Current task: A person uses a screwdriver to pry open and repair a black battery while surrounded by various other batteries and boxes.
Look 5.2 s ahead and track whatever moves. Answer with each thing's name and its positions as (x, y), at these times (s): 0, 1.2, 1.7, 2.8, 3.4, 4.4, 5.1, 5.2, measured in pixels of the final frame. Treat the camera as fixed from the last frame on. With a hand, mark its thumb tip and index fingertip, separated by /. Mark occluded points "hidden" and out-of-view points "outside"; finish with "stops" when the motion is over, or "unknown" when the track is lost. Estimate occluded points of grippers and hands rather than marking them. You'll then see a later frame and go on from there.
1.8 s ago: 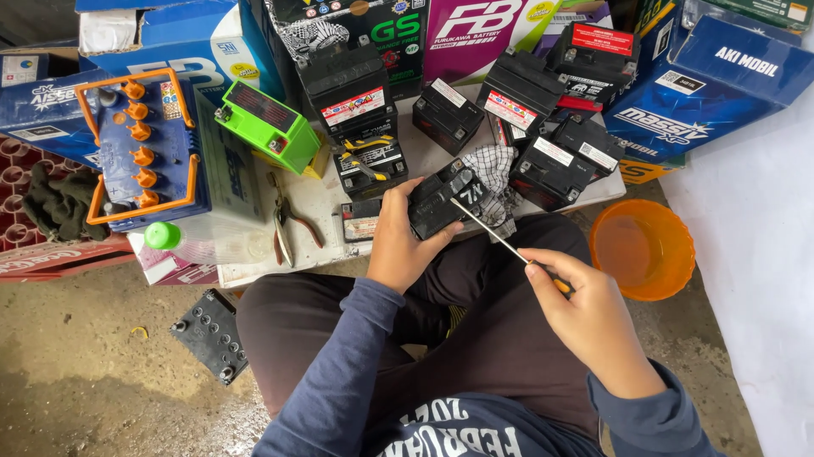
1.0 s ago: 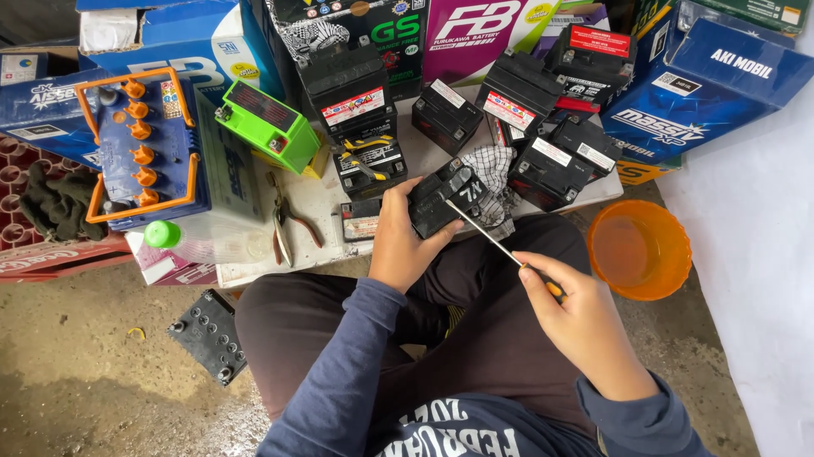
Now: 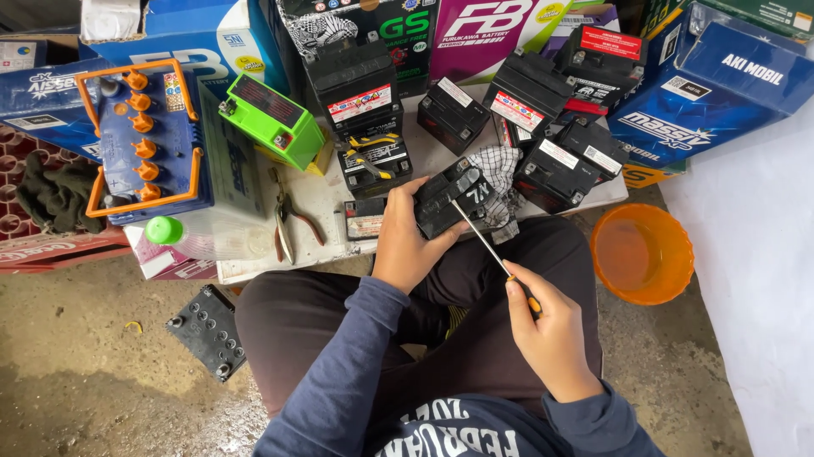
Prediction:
small black battery with white handwritten marking: (452, 199) (450, 199) (452, 199) (456, 194) (467, 189) (450, 197) stops
screwdriver with black and yellow handle: (497, 259) (495, 258) (515, 254) (511, 241) (539, 236) (465, 137) (450, 138) (448, 139)
left hand: (461, 227)/(424, 182) (460, 225)/(422, 180) (462, 226)/(423, 181) (476, 210)/(436, 158) (473, 182)/(461, 165) (462, 217)/(412, 161) (462, 214)/(417, 160) (464, 214)/(428, 162)
right hand: (510, 289)/(511, 267) (519, 282)/(499, 266) (530, 287)/(529, 263) (520, 262)/(512, 242) (553, 264)/(548, 242) (460, 178)/(471, 168) stops

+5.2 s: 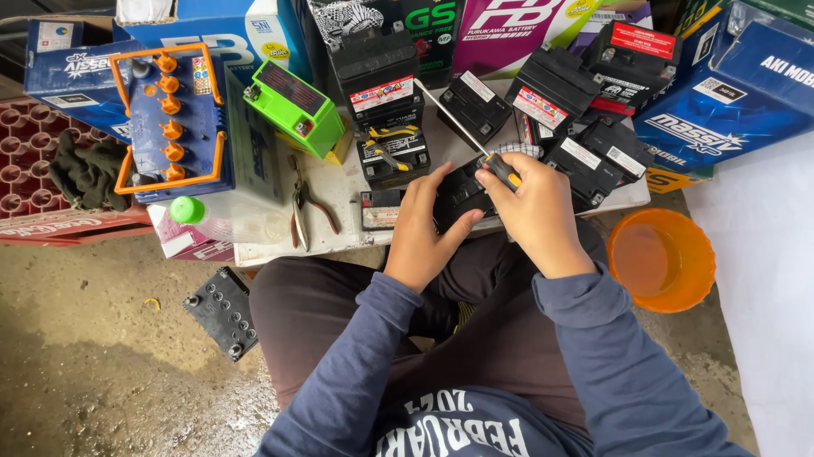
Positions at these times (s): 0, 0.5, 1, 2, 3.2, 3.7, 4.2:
screwdriver with black and yellow handle: (471, 137) (473, 135) (514, 221) (525, 254) (505, 261) (518, 260) (517, 261)
left hand: (482, 214)/(448, 160) (483, 213)/(454, 162) (476, 230)/(426, 167) (472, 232)/(438, 177) stops
right hand: (484, 177)/(489, 170) (487, 175)/(489, 171) (532, 250)/(537, 233) (545, 279)/(543, 267) (527, 289)/(511, 278) (536, 290)/(537, 269) (532, 290)/(535, 269)

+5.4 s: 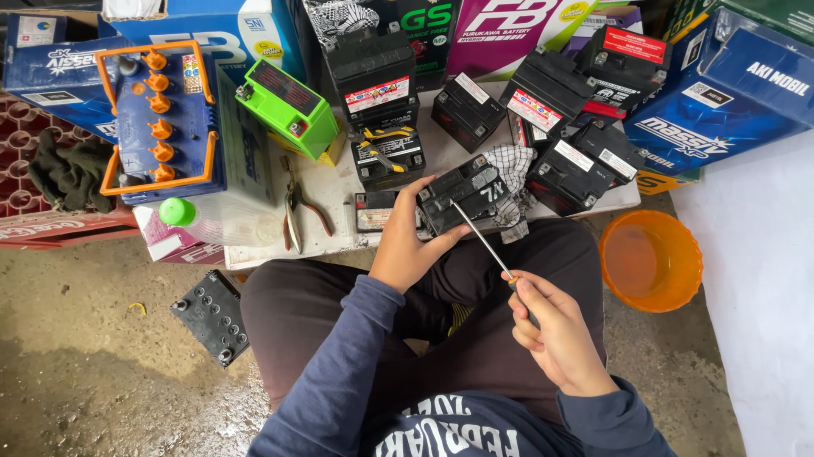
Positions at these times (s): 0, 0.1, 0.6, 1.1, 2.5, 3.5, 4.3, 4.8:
screwdriver with black and yellow handle: (497, 260) (497, 260) (506, 264) (501, 263) (486, 270) stops
right hand: (526, 285)/(506, 277) (527, 285)/(505, 276) (524, 294)/(524, 274) (517, 292)/(514, 274) (514, 292)/(491, 283) (507, 291)/(483, 286) (501, 290)/(482, 279) (489, 296)/(485, 280)

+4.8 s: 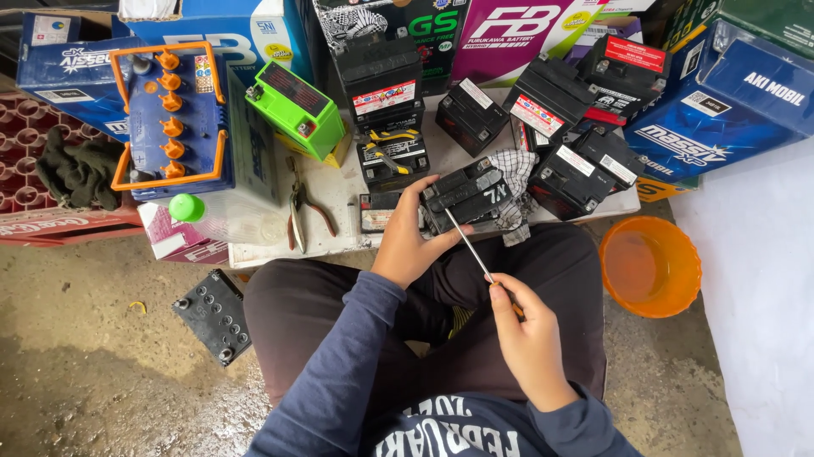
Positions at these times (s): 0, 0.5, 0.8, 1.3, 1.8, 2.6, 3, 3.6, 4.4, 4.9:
screwdriver with black and yellow handle: (486, 270) (486, 270) (486, 268) (490, 262) (513, 257) (507, 260) (521, 256) (508, 260) (496, 263) (506, 261)
right hand: (493, 295)/(488, 280) (496, 285)/(480, 276) (498, 285)/(482, 276) (501, 275)/(488, 266) (526, 285)/(527, 264) (515, 286)/(515, 268) (533, 282)/(534, 263) (533, 279)/(509, 273) (521, 283)/(496, 277) (511, 287)/(514, 269)

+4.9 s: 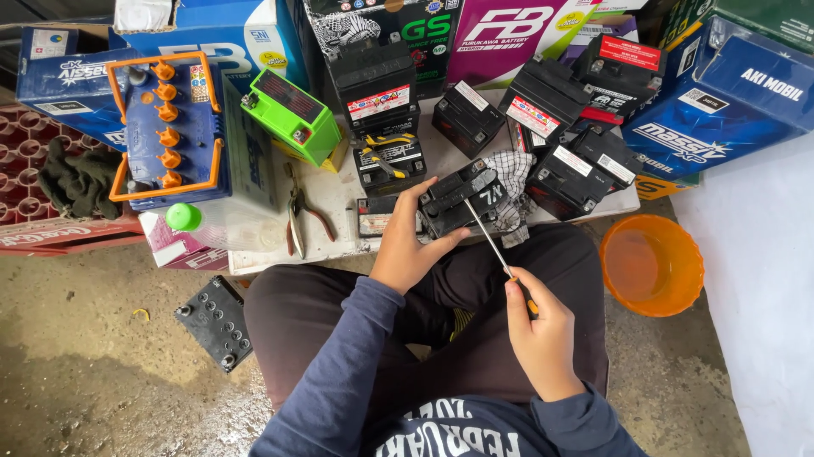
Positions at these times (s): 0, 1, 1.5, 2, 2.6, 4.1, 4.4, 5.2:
screwdriver with black and yellow handle: (504, 263) (525, 256) (514, 247) (511, 248) (510, 236) (496, 247) (500, 245) (522, 226)
black battery cap strip: (462, 198) (462, 198) (461, 197) (457, 197) (409, 200) (383, 213) (383, 214) (366, 216)
left hand: (464, 236)/(432, 181) (464, 235)/(433, 179) (468, 234)/(434, 176) (474, 217)/(439, 161) (426, 199)/(422, 174) (374, 232)/(377, 209) (381, 234)/(371, 206) (464, 235)/(423, 186)
right hand: (509, 289)/(512, 271) (534, 285)/(537, 265) (520, 260)/(510, 253) (519, 255)/(501, 245) (524, 259)/(509, 246) (502, 286)/(498, 260) (498, 290)/(501, 261) (516, 255)/(524, 233)

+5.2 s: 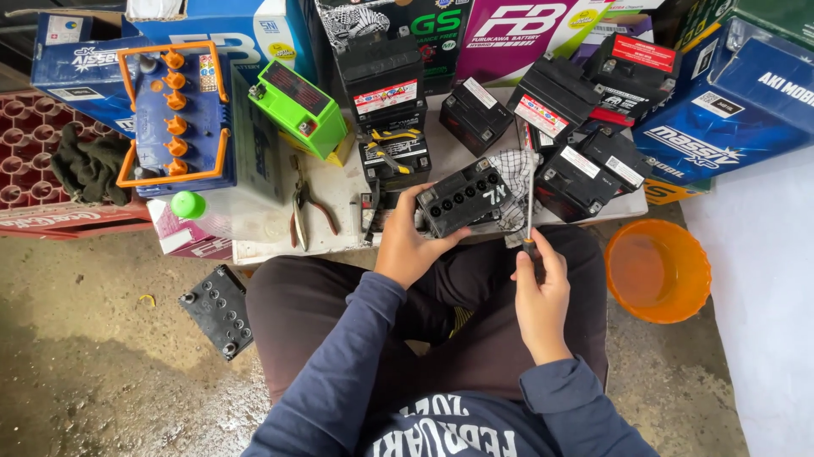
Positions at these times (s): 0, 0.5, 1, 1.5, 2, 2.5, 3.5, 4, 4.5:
small black battery with white handwritten marking: (463, 199) (377, 226) (335, 284) outside outside outside outside outside outside
screwdriver with black and yellow handle: (529, 228) (475, 190) (427, 205) (287, 267) stops
left hand: (470, 235)/(431, 185) (402, 265)/(339, 221) (362, 322)/(293, 282) outside outside outside outside outside outside
right hand: (522, 257)/(531, 235) (477, 213)/(488, 200) (455, 217)/(469, 201) (231, 433)/(184, 452) (193, 453)/outside outside outside/(96, 438) (64, 335)/(38, 333) (121, 326)/(131, 336)

